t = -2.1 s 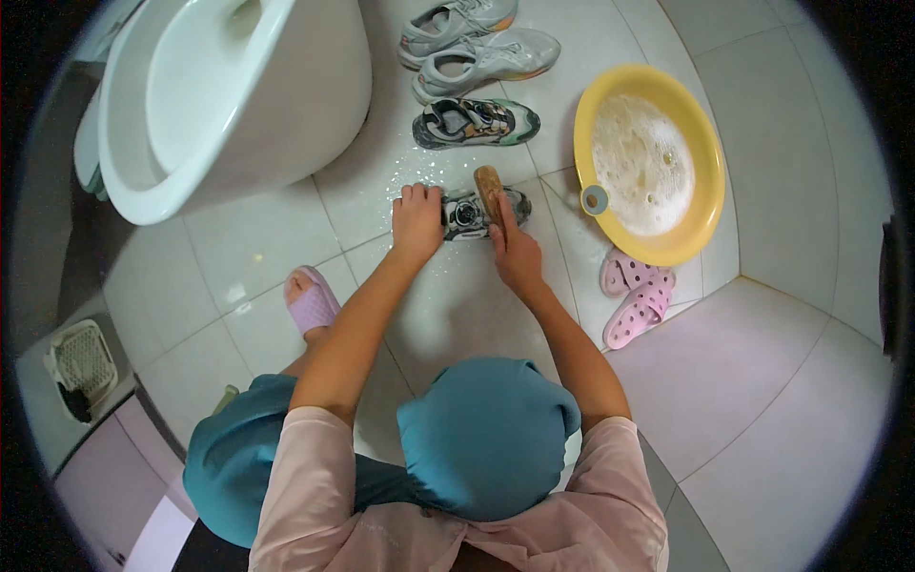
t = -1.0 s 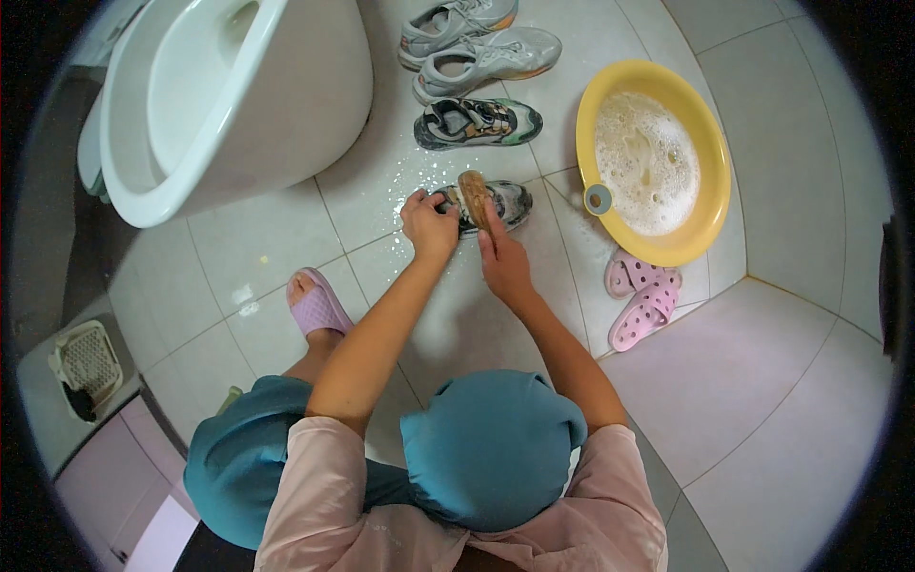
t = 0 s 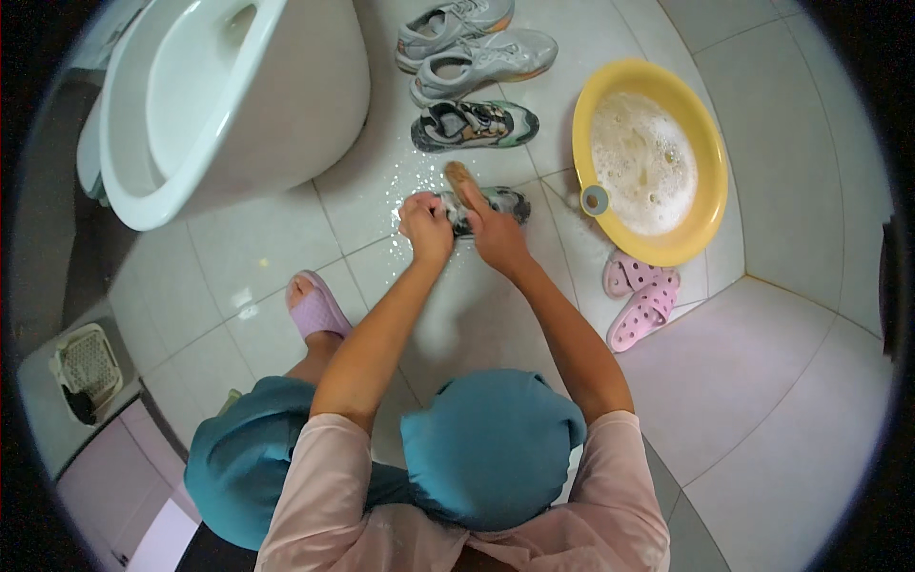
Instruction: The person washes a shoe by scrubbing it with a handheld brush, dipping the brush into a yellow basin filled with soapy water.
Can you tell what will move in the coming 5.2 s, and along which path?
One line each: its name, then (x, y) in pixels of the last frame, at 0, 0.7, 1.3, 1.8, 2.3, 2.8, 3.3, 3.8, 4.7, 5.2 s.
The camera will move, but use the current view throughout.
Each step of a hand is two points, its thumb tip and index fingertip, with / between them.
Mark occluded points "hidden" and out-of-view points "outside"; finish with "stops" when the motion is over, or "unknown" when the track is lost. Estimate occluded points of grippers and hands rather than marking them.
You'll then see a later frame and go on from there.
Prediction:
wooden scrub brush: (463, 187) (472, 193) (497, 196) (464, 190) (504, 195) (500, 198) (501, 196) (499, 200) (505, 208) (511, 185)
black and green sneaker: (475, 210) (477, 217) (472, 212) (484, 189) (493, 185) (487, 182) (486, 181) (483, 186) (479, 200) (488, 200)
left hand: (437, 206)/(434, 205) (437, 202)/(436, 199) (446, 216)/(439, 215) (446, 200)/(454, 202) (476, 204)/(452, 168) (460, 195)/(448, 175) (471, 199)/(466, 170) (455, 206)/(459, 169) (460, 242)/(465, 207) (467, 233)/(473, 207)
right hand: (462, 215)/(460, 184) (470, 218)/(470, 183) (494, 232)/(503, 200) (472, 235)/(473, 199) (498, 231)/(514, 199) (490, 236)/(503, 204) (497, 229)/(510, 195) (491, 239)/(497, 207) (520, 241)/(507, 205) (530, 233)/(514, 197)

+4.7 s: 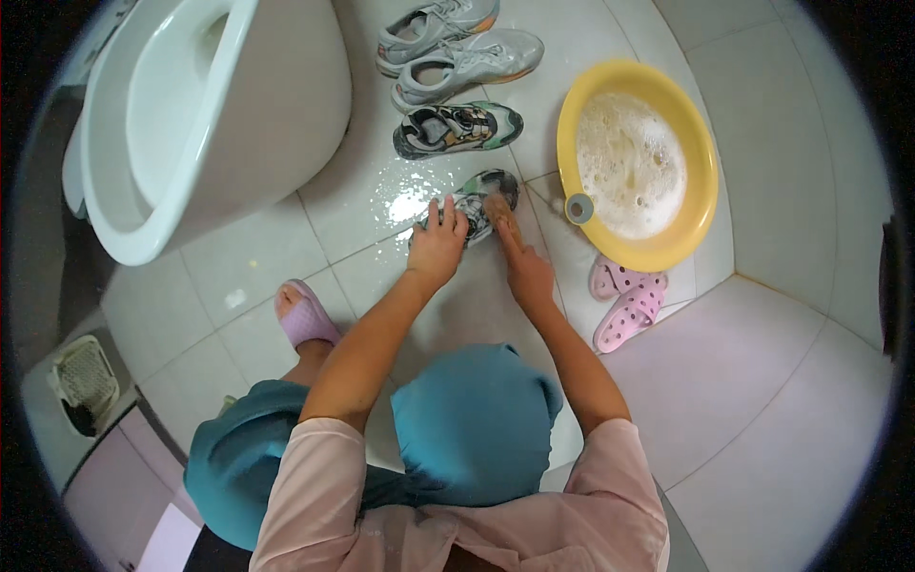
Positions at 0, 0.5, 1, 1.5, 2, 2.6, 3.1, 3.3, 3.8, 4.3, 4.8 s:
wooden scrub brush: (499, 214) (506, 191) (508, 181) (488, 190) (465, 201) (504, 189) (505, 170) (495, 175) stops
left hand: (454, 248)/(459, 214) (461, 240)/(467, 213) (465, 233)/(470, 203) (456, 245)/(460, 219) (460, 247)/(462, 225) (456, 242)/(461, 218) (439, 231)/(442, 217) (440, 231)/(441, 215) (447, 224)/(444, 219) stops
right hand: (514, 248)/(501, 212) (524, 239)/(509, 204) (520, 219)/(511, 184) (499, 221)/(499, 188) (490, 230)/(476, 202) (496, 226)/(513, 189) (486, 211)/(517, 179) (488, 210)/(515, 180) (482, 213)/(509, 182) stops

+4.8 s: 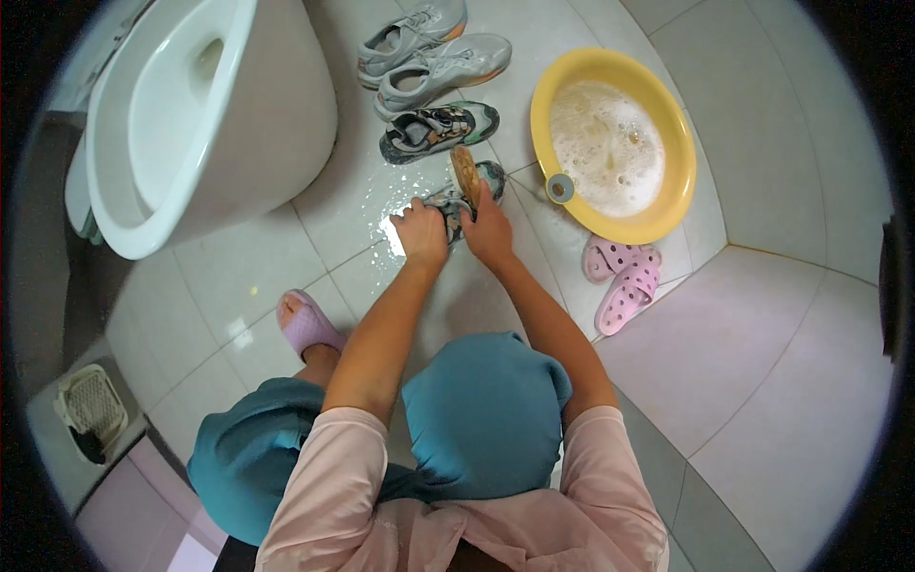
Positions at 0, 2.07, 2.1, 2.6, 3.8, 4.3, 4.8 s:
wooden scrub brush: (466, 176) (467, 99) (471, 104) (461, 116) (454, 129) (462, 129) (467, 130)
left hand: (430, 224)/(427, 222) (395, 170)/(405, 149) (398, 168)/(408, 147) (430, 179)/(430, 176) (421, 168)/(412, 168) (435, 173)/(416, 162) (444, 170)/(430, 165)
right hand: (462, 212)/(487, 179) (471, 135)/(476, 127) (467, 139)/(475, 130) (445, 151)/(468, 140) (438, 159)/(460, 151) (454, 158)/(468, 150) (458, 160)/(471, 152)

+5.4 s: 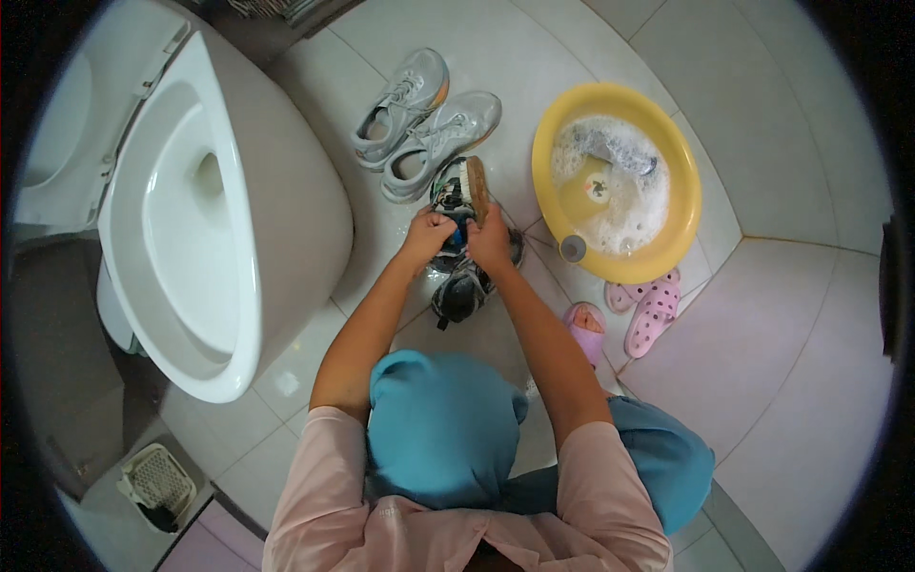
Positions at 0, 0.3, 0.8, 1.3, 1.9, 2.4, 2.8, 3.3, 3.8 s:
wooden scrub brush: (475, 189) (488, 189) (619, 156) (482, 221) (498, 211) (518, 198) (483, 206) (447, 212) (457, 205)
black and green sneaker: (469, 285) (469, 285) (469, 285) (469, 285) (501, 224) (514, 187) (523, 157) stops
black and green sneaker: (453, 209) (467, 206) (463, 213) (458, 208) (479, 145) stops
light grey sneaker: (442, 144) (442, 144) (442, 144) (442, 144) (448, 137) (436, 156) (443, 211) (437, 206) (435, 206)
blue and grey insole: (456, 233) (474, 243) (585, 208) (607, 184) stops
left hand: (457, 236)/(452, 236) (475, 225)/(462, 222) (586, 210)/(585, 191) (444, 233)/(433, 211) (436, 194)/(439, 169) (455, 228)/(452, 209) (457, 248)/(442, 234) (442, 233)/(434, 220) (444, 240)/(436, 224)
right hand: (469, 223)/(482, 211) (484, 216)/(496, 204) (599, 183)/(601, 182) (475, 262)/(504, 243) (511, 250)/(517, 224) (507, 225)/(526, 207) (493, 238)/(500, 222) (466, 248)/(471, 239) (465, 240)/(476, 232)

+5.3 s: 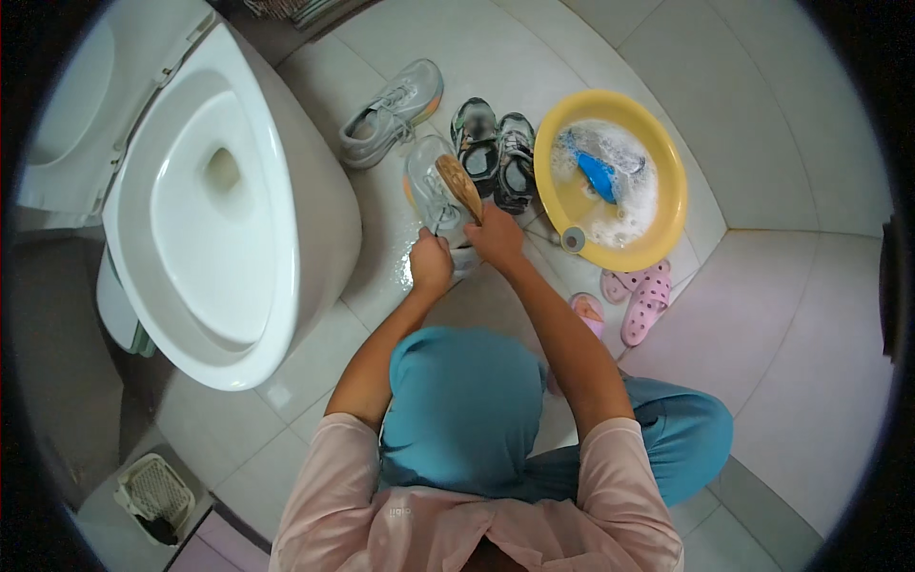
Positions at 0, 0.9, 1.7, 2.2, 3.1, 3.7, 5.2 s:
wooden scrub brush: (459, 186) (640, 178) (494, 161) (474, 157) (484, 188) (439, 218) (563, 189)
light grey sneaker: (437, 199) (450, 133) stops
light grey sneaker: (392, 113) (392, 113) (392, 113) (392, 127) (418, 217) stops
left hand: (441, 239)/(430, 241) (516, 210)/(523, 179) (436, 169)/(423, 151) (402, 184)/(397, 170) (450, 247)/(448, 233) (432, 241)/(426, 226) (515, 223)/(522, 193)
right hand: (466, 225)/(479, 219) (621, 204)/(626, 206) (484, 190)/(489, 190) (466, 189)/(469, 189) (476, 224)/(479, 223) (458, 248)/(467, 238) (560, 211)/(575, 191)

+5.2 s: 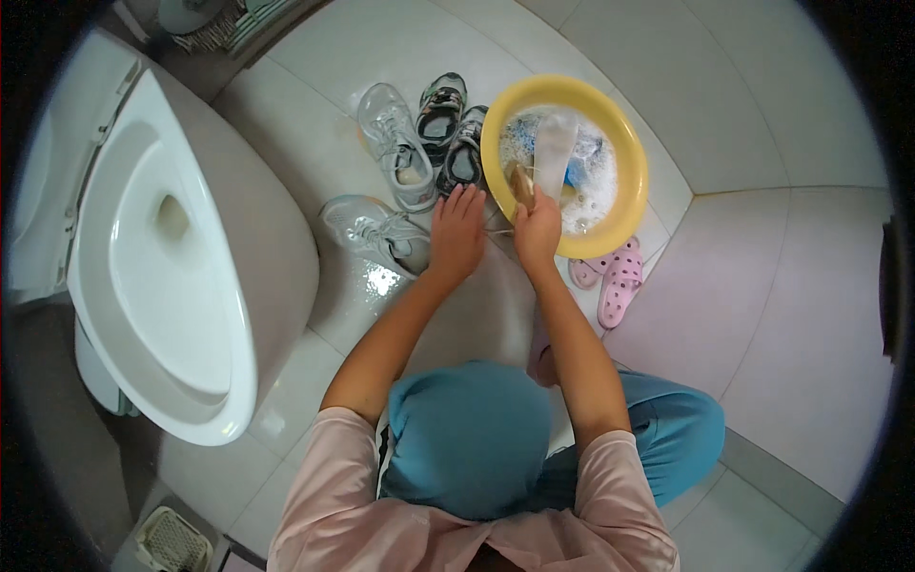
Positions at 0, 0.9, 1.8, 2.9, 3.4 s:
wooden scrub brush: (520, 184) (531, 201) stops
light grey sneaker: (377, 235) (378, 230) (375, 233) (367, 195) (359, 183)
left hand: (475, 225)/(479, 194) (417, 248)/(422, 225) (412, 248)/(419, 209) (365, 225)/(351, 225) (364, 219)/(350, 213)
right hand: (520, 207)/(533, 184) (435, 242)/(431, 225) (429, 238)/(431, 229) (411, 211)/(417, 208) (418, 203)/(419, 202)

